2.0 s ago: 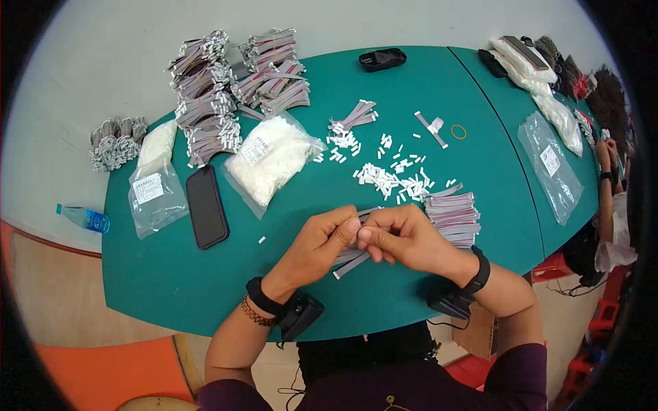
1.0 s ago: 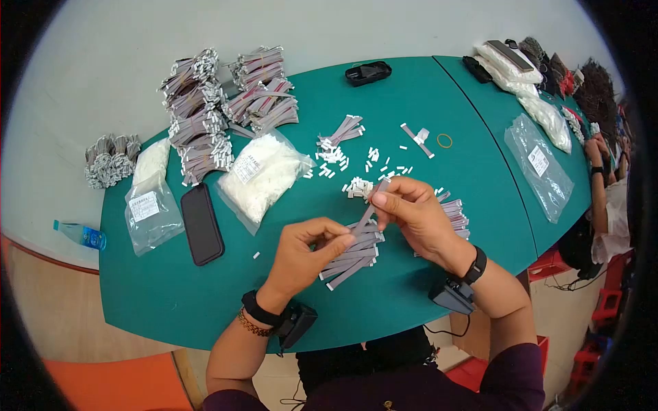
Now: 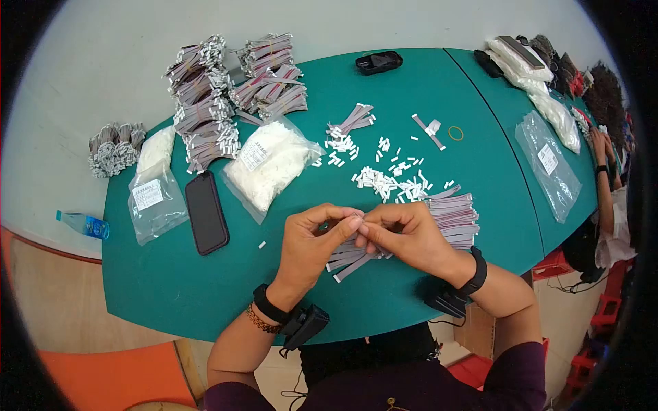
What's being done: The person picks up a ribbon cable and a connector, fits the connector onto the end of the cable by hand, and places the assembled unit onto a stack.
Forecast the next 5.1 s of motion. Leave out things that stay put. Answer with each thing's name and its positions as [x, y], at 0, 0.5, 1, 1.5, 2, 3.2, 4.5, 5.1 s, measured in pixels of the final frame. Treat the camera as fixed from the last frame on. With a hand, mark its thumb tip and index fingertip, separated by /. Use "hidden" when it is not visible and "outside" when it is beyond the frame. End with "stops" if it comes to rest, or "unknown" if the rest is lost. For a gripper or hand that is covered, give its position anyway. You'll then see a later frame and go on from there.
grey ribbon cable with red edge: [363, 223] [363, 220] [362, 217] hidden hidden hidden [394, 184] [358, 219]
small white connector: hidden hidden hidden hidden hidden hidden [357, 184] [345, 214]
left hand: [357, 221]/[359, 215] [359, 220]/[360, 214] [351, 217]/[358, 212] [354, 217]/[359, 214] [353, 218]/[358, 215] [358, 215]/[362, 214] [361, 186]/[358, 182] [340, 216]/[344, 204]
right hand: [364, 228]/[359, 235] [365, 227]/[363, 231] [367, 224]/[357, 227] [366, 224]/[358, 229] [365, 225]/[358, 231] [368, 223]/[364, 233] [402, 179]/[395, 189] [369, 222]/[365, 232]

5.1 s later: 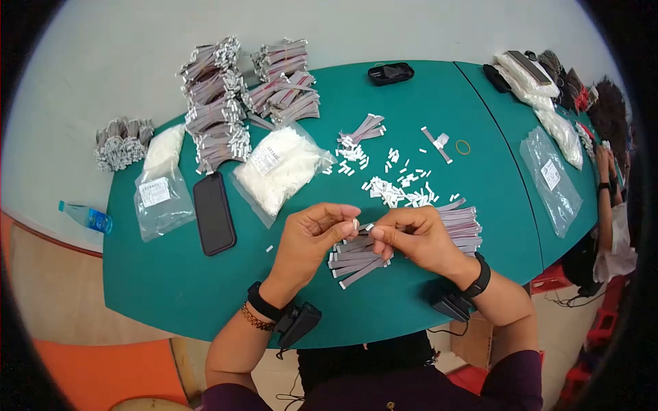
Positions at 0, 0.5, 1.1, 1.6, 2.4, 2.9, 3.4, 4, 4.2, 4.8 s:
grey ribbon cable with red edge: [368, 228] [367, 236] [366, 242] [367, 244] [367, 245] [368, 246] [367, 244] [369, 240] [368, 243] [364, 239]
small white connector: [356, 223] [360, 232] [362, 237] [363, 238] [363, 239] [365, 242] [365, 241] [366, 236] [365, 238] hidden
left hand: [351, 225]/[355, 213] [353, 233]/[362, 224] [354, 237]/[365, 227] [354, 238]/[365, 229] [354, 239]/[366, 231] [360, 240]/[368, 232] [359, 241]/[366, 230] [351, 222]/[365, 222] [359, 232]/[355, 248] [365, 243]/[358, 256]
right hand: [378, 231]/[374, 240] [374, 239]/[370, 248] [374, 241]/[368, 251] [375, 241]/[369, 250] [373, 242]/[370, 253] [375, 244]/[376, 255] [373, 242]/[375, 254] [373, 239]/[375, 252] [373, 241]/[378, 255] [369, 252]/[379, 265]

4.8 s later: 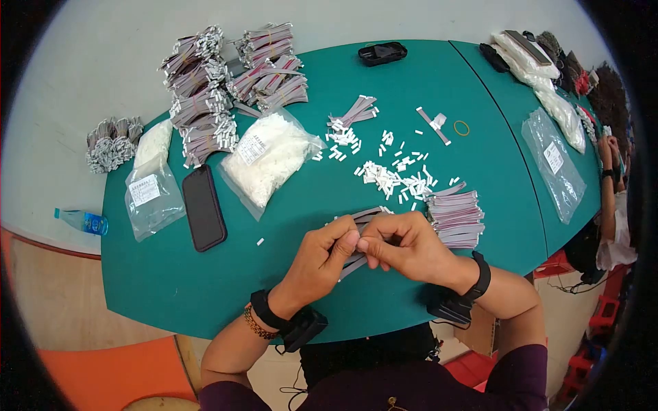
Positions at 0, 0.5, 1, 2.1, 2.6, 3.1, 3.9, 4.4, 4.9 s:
grey ribbon cable with red edge: [358, 229] [355, 225] [361, 214] [361, 214] hidden hidden hidden hidden hidden
grey ribbon cable with red edge: hidden hidden hidden hidden [464, 183] [460, 182] [356, 201] [362, 207] [363, 217]
left hand: [357, 234]/[350, 248] [335, 213]/[335, 234] [326, 202]/[322, 217] [364, 197]/[363, 185] [381, 190]/[376, 185] [399, 183]/[400, 177] [352, 202]/[351, 202] [352, 205]/[358, 205] [352, 206]/[355, 205]
right hand: [361, 244]/[374, 258] [373, 226]/[377, 236] [385, 213]/[384, 209] [464, 201]/[463, 202] [479, 184]/[481, 186] [472, 183]/[471, 188] [363, 208]/[360, 208] [368, 216]/[368, 217] [367, 218]/[366, 222]

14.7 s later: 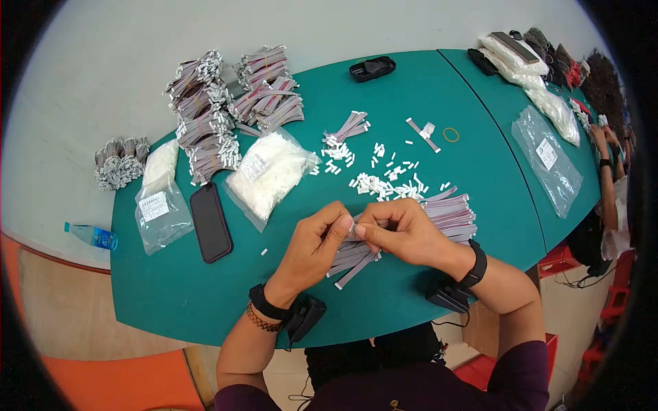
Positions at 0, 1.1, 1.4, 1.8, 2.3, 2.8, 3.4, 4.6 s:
grey ribbon cable with red edge: [354, 233] [354, 231] [354, 232] [353, 231] [351, 230] [356, 228] [354, 227] [370, 236]
left hand: [350, 218]/[344, 233] [349, 219]/[346, 236] [350, 220]/[346, 237] [347, 216]/[347, 235] [343, 215]/[339, 235] [347, 216]/[340, 234] [347, 215]/[341, 232] [343, 215]/[345, 212]
right hand: [359, 230]/[370, 245] [358, 231]/[366, 244] [358, 231]/[367, 246] [359, 227]/[368, 242] [357, 231]/[362, 244] [355, 234]/[358, 236] [351, 232]/[358, 237] [359, 223]/[363, 220]

